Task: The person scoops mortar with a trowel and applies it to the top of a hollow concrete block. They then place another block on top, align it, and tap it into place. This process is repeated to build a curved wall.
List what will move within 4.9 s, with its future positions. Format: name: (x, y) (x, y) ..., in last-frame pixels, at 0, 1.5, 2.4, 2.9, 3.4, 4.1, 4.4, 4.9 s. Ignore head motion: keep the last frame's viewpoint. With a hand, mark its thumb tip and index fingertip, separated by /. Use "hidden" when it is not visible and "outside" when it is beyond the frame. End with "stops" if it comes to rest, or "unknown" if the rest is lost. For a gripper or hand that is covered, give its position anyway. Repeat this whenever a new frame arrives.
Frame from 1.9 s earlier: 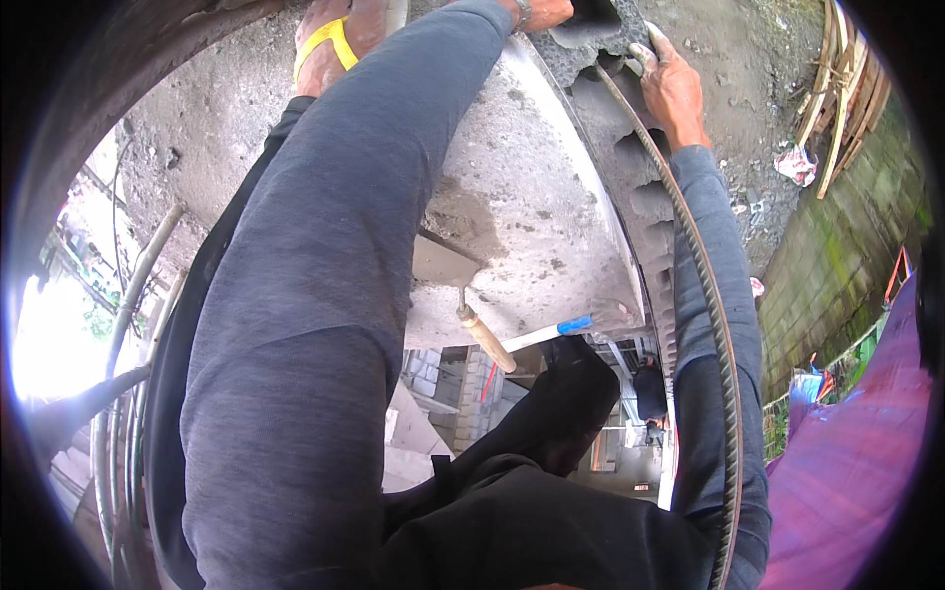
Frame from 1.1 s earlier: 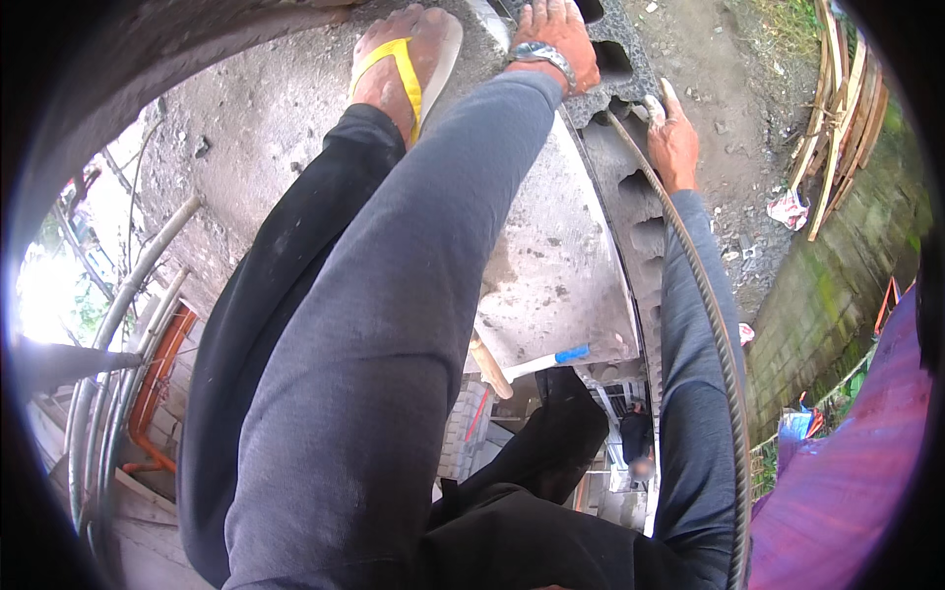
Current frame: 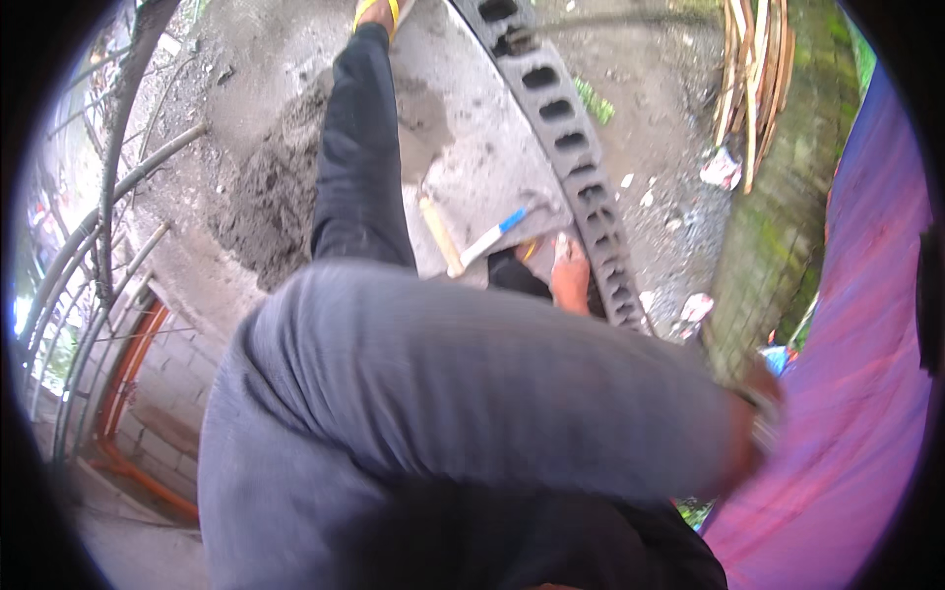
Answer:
wooden-handled trowel: (424, 196) (424, 196) (424, 196) (424, 196) (424, 196) (424, 196) (437, 197) (348, 217)
left hand: (626, 304)/(634, 288) (538, 327)/(561, 284) (555, 341)/(549, 327) (487, 342)/(481, 336) (530, 405)/(529, 401) (536, 369)/(538, 359) (525, 360)/(530, 351) (507, 335)/(509, 327)
right hand: (577, 247)/(576, 244) (500, 376)/(495, 367) (407, 424)/(403, 418) (589, 430)/(585, 423) (611, 356)/(609, 350) (479, 225)/(486, 209) (450, 202)/(455, 194) (374, 211)/(381, 200)

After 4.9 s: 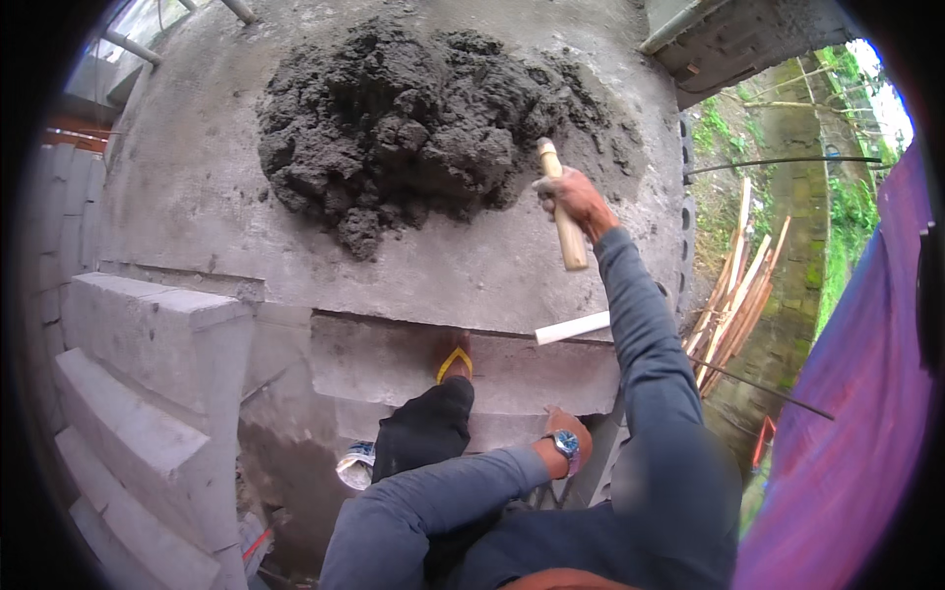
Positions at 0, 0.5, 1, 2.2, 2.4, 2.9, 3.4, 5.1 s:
wooden-handled trowel: (545, 146) (579, 174) (571, 182) (637, 495) (642, 494) (649, 487) (651, 476) (642, 432)
left hand: (576, 447)/(570, 440) (584, 461)/(583, 452) (577, 459)/(573, 449) (524, 523)/(532, 510) (524, 525)/(533, 509) (537, 516)/(535, 509) (526, 528)/(536, 507) (533, 524)/(539, 513)
right hand: (535, 183)/(544, 181) (574, 218)/(590, 197) (554, 221)/(561, 213) (608, 516)/(615, 497) (616, 514)/(623, 497) (626, 507)/(628, 494) (635, 488)/(636, 483) (614, 439)/(620, 438)

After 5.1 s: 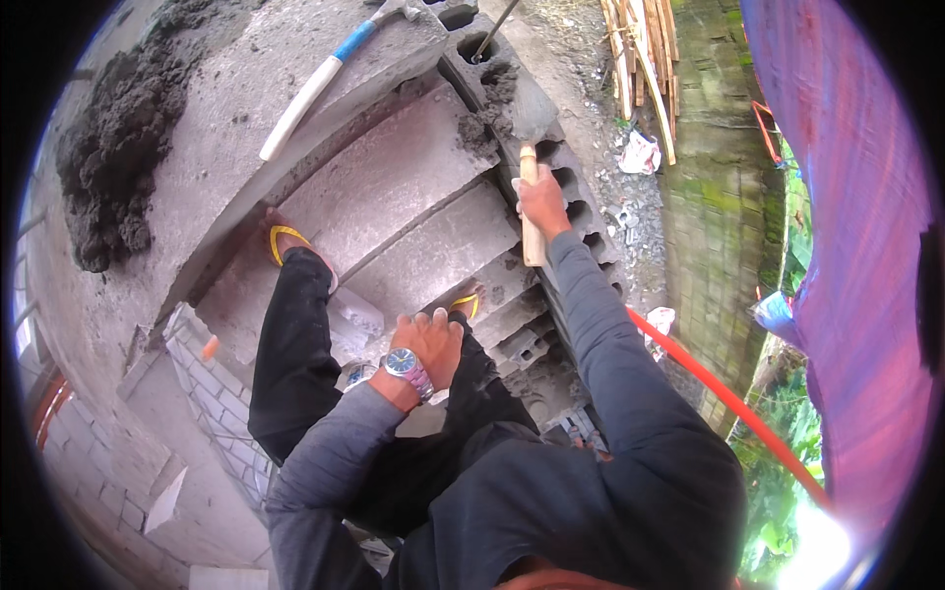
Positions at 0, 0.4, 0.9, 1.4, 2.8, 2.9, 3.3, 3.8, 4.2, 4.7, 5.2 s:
wooden-handled trowel: (527, 147) (491, 221) (513, 188) (480, 234) (553, 105) (557, 135) (496, 164) (218, 117) (249, 100) stops
hollow concrete block: (499, 80) (499, 80) (499, 80) (499, 80) (499, 80) (499, 80) (499, 80) (499, 80) (499, 80) (499, 80) (488, 96)
left hand: (446, 355)/(447, 335) (435, 350)/(438, 328) (410, 335)/(415, 311) (425, 357)/(428, 314) (436, 313)/(435, 297) (431, 310)/(429, 291) (410, 319)/(406, 302) (263, 120)/(229, 84) (357, 116)/(345, 100) (456, 12)/(450, 9) (447, 49)/(437, 38)
right hand: (520, 185)/(531, 180) (467, 247)/(476, 245) (487, 212)/(508, 207) (490, 253)/(483, 252) (553, 134)/(568, 124) (553, 165)/(570, 154) (482, 203)/(499, 197) (223, 159)/(227, 145) (411, 209)/(411, 208) (528, 160)/(533, 163) (515, 149)/(521, 164)

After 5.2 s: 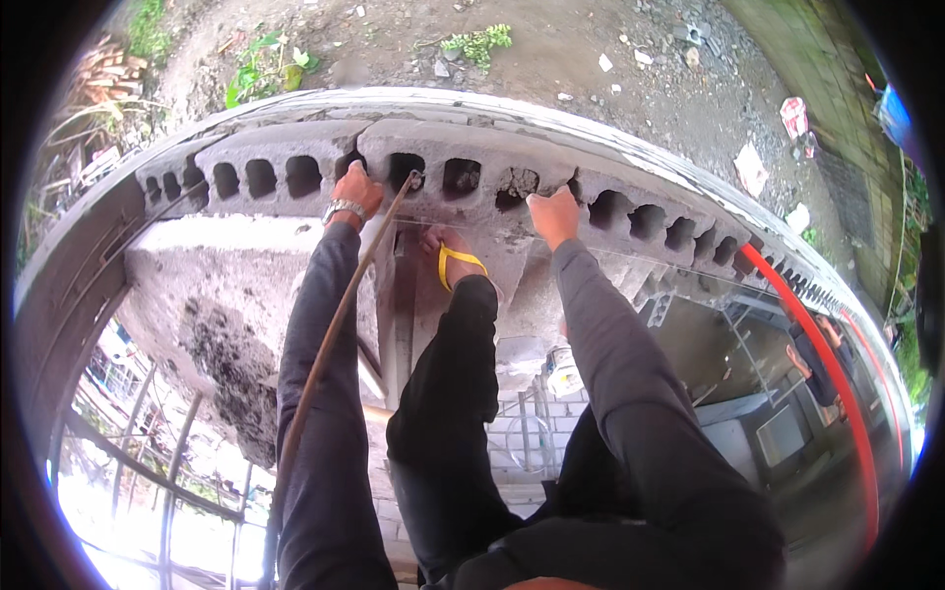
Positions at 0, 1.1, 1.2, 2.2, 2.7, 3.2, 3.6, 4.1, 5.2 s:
hollow concrete block: (461, 174) (458, 191) (457, 197) (455, 184) (454, 182) (467, 175) (465, 173) (498, 213) (466, 204)
left hand: (379, 181)/(361, 170) (375, 196)/(366, 197) (369, 204)/(367, 207) (380, 187)/(360, 184) (380, 181)/(352, 179) (394, 169)/(376, 174) (380, 175)/(372, 175) (364, 170)/(361, 169) (360, 177)/(364, 176)
right hand: (534, 197)/(552, 195) (535, 214)/(554, 213) (539, 223)/(559, 223) (530, 205)/(551, 209) (528, 203)/(549, 204) (536, 200)/(559, 203) (533, 195)/(556, 206) (530, 189)/(556, 193) (532, 190)/(552, 194)

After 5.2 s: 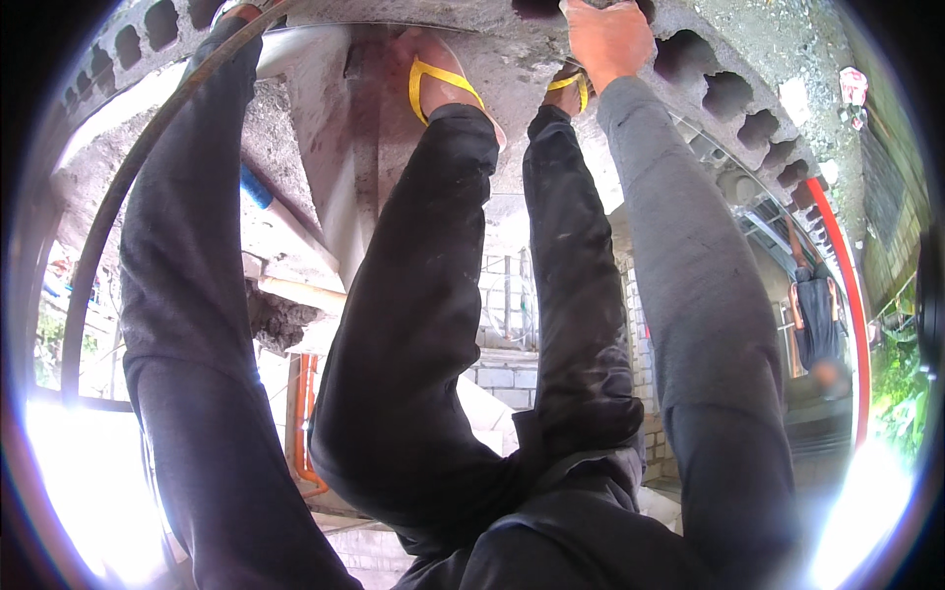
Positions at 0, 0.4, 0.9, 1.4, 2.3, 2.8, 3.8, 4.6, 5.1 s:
hollow concrete block: (465, 9) (456, 8) outside outside outside outside outside outside outside
left hand: outside outside outside outside outside outside outside (317, 3)/outside outside
right hand: (573, 2)/(602, 15) (566, 1)/(596, 16) (583, 35)/(615, 35) outside (582, 22)/(614, 19) (584, 29)/(615, 34) (565, 24)/(611, 32) (559, 22)/(617, 18) (567, 12)/(620, 21)

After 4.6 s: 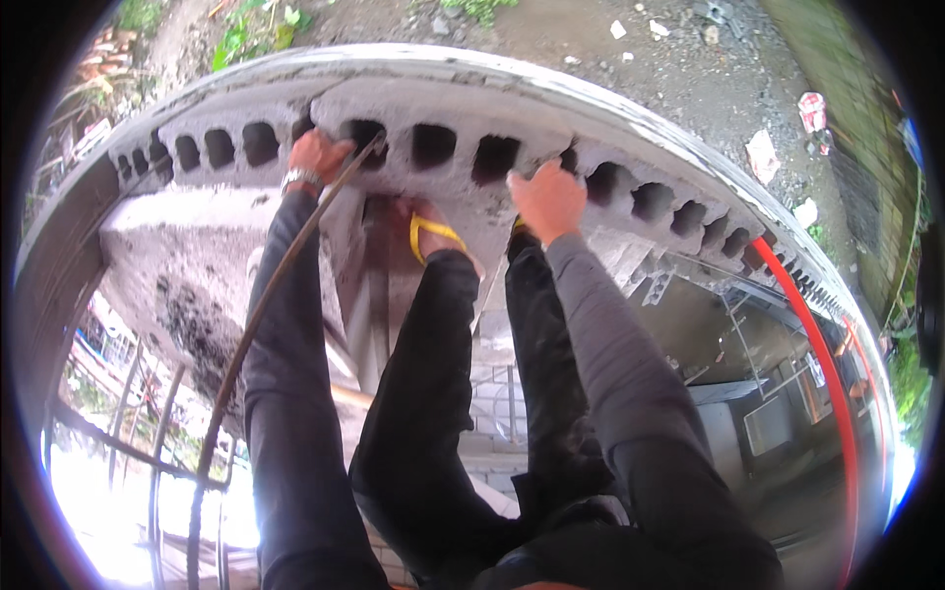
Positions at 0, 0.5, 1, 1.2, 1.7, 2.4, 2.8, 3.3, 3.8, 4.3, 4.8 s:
hollow concrete block: (433, 145) (445, 137) (450, 141) (454, 139) (490, 163) (493, 164) (434, 148) stops
left hand: (341, 156)/(341, 145) (357, 141)/(335, 138) (344, 146)/(330, 144) (341, 136)/(333, 134) (333, 138)/(324, 141) (331, 137)/(325, 141) (333, 135)/(325, 138) (340, 134)/(332, 134) (336, 141)/(324, 144) (369, 256)/(356, 226) (495, 440)/(485, 395)
right hand: (514, 177)/(559, 161) (520, 167)/(562, 163) (520, 165)/(561, 162) (520, 169)/(558, 157) (511, 167)/(556, 171) (520, 206)/(535, 178) (555, 174)/(573, 175) (545, 191)/(563, 177) (543, 192)/(560, 179) (541, 195)/(558, 181) (545, 214)/(556, 206)

